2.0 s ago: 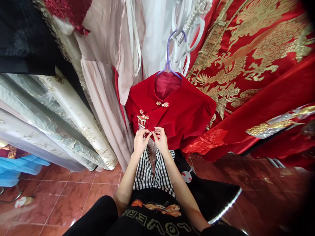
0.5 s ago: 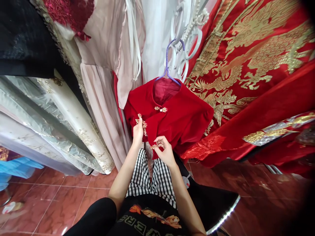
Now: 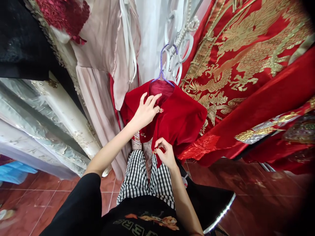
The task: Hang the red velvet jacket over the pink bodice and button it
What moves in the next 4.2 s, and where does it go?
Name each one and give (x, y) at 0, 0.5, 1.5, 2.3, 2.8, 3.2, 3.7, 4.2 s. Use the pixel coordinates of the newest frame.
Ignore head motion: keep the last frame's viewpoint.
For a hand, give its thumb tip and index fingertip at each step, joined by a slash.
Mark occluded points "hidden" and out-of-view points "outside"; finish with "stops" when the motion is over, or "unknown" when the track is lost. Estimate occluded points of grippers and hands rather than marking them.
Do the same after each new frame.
red velvet jacket: (165, 119) (164, 120) (165, 103) (63, 132) (128, 162) (155, 176) (155, 178) (155, 178)
pink embroidered bodice: (147, 149) (147, 149) (147, 149) (154, 135) (154, 136) (156, 138) (156, 135) (157, 134)
left hand: (157, 111)/(159, 111) (159, 111)/(159, 110) (145, 86)/(144, 87) (3, 132)/(12, 123) unknown
right hand: (157, 149)/(156, 148) (157, 148)/(157, 148) (186, 96)/(200, 92) (177, 91)/(175, 90) (176, 91)/(174, 91) (178, 92)/(175, 91) (181, 89)/(177, 88) (190, 101)/(188, 100)

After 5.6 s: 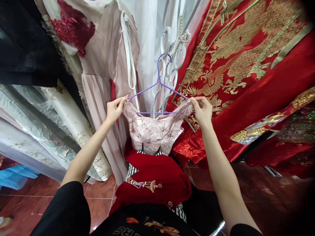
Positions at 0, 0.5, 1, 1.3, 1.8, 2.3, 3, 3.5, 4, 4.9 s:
pink embroidered bodice: (155, 132) (156, 145) (161, 134) (160, 134) (161, 135) (156, 136) (151, 131) (150, 132) (152, 133) (153, 135)
left hand: (125, 99)/(128, 98) (124, 135)/(127, 133) (136, 96)/(136, 99) (136, 98)/(137, 101) (136, 98)/(137, 100) (132, 98)/(134, 102) (107, 109)/(110, 110) (107, 110)/(110, 110) (109, 107)/(113, 107) (179, 204)/(174, 175)
right hand: (193, 99)/(193, 102) (197, 127)/(198, 129) (216, 109)/(217, 112) (214, 112)/(216, 115) (210, 102)/(211, 104) (186, 98)/(185, 99) (186, 99)/(185, 101) (186, 99)/(185, 101) stops

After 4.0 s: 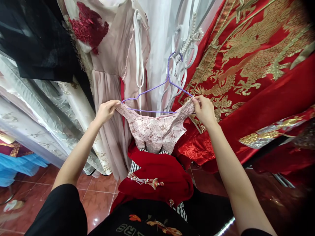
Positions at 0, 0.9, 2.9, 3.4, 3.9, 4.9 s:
red velvet jacket: (157, 177) (155, 176) (198, 149) (173, 113) (168, 106) (169, 104)
left hand: (117, 104)/(121, 104) (181, 203)/(176, 175) (161, 94)/(154, 90) (159, 96)/(155, 96) (161, 86)/(155, 93) (124, 94)/(126, 86)
right hand: (193, 99)/(191, 101) (192, 101)/(190, 102) (202, 93)/(192, 100) (172, 88)/(165, 95) (181, 102)/(177, 99) (214, 96)/(211, 87)

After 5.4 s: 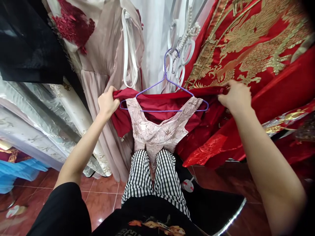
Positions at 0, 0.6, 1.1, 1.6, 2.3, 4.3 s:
red velvet jacket: (166, 105) (165, 106) (165, 115) (167, 116) (169, 123) (161, 119)
left hand: (117, 99)/(117, 93) (127, 106)/(122, 106) (151, 105)/(145, 107) (129, 106)/(126, 111) (126, 130)/(133, 132) (103, 158)/(100, 159)
right hand: (218, 95)/(221, 89) (204, 110)/(206, 100) (176, 127)/(174, 113) (203, 105)/(200, 105) (216, 143)/(212, 143) (189, 161)/(193, 161)

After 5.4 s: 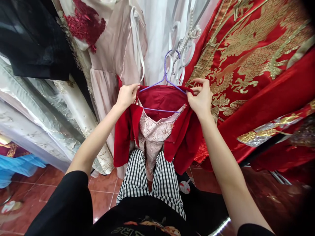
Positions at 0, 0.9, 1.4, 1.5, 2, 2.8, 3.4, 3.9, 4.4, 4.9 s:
red velvet jacket: (160, 110) (161, 113) (160, 115) (160, 114) (161, 114) (162, 114) (162, 115) (161, 115) stops
left hand: (139, 87)/(140, 85) (150, 92)/(149, 85) (151, 120)/(148, 109) (149, 120)/(146, 110) (150, 113)/(151, 113) (141, 111)/(139, 110) (139, 111)/(139, 107) (152, 111)/(152, 109) (155, 108)/(151, 106) (155, 110)/(154, 109)
right hand: (187, 91)/(194, 79) (173, 99)/(177, 94) (169, 117)/(169, 110) (172, 117)/(170, 112) (168, 115)/(169, 113) (166, 115)/(167, 114) (168, 117)/(167, 115) (160, 117)/(160, 115) (158, 110)/(159, 108) (159, 109)/(159, 107)

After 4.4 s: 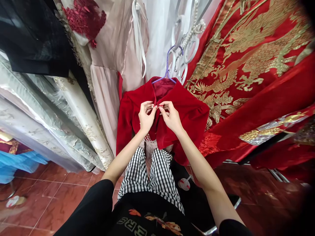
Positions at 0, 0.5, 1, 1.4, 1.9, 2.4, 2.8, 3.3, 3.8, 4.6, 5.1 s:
left hand: (156, 106)/(152, 104) (157, 108)/(155, 106) (158, 107)/(157, 106) (161, 109)/(158, 107) (162, 109)/(160, 107) (161, 109)/(160, 107) (161, 110)/(160, 108) (161, 110)/(161, 108) (160, 109)/(159, 108) (155, 117)/(156, 116) (163, 126)/(163, 122)
right hand: (159, 108)/(160, 106) (161, 107)/(160, 105) (161, 107)/(160, 105) (160, 106)/(161, 104) (161, 107)/(161, 104) (162, 107)/(161, 104) (162, 108)/(160, 104) (162, 108)/(161, 103) (161, 108)/(162, 99) (168, 126)/(168, 128) (174, 125)/(171, 129)

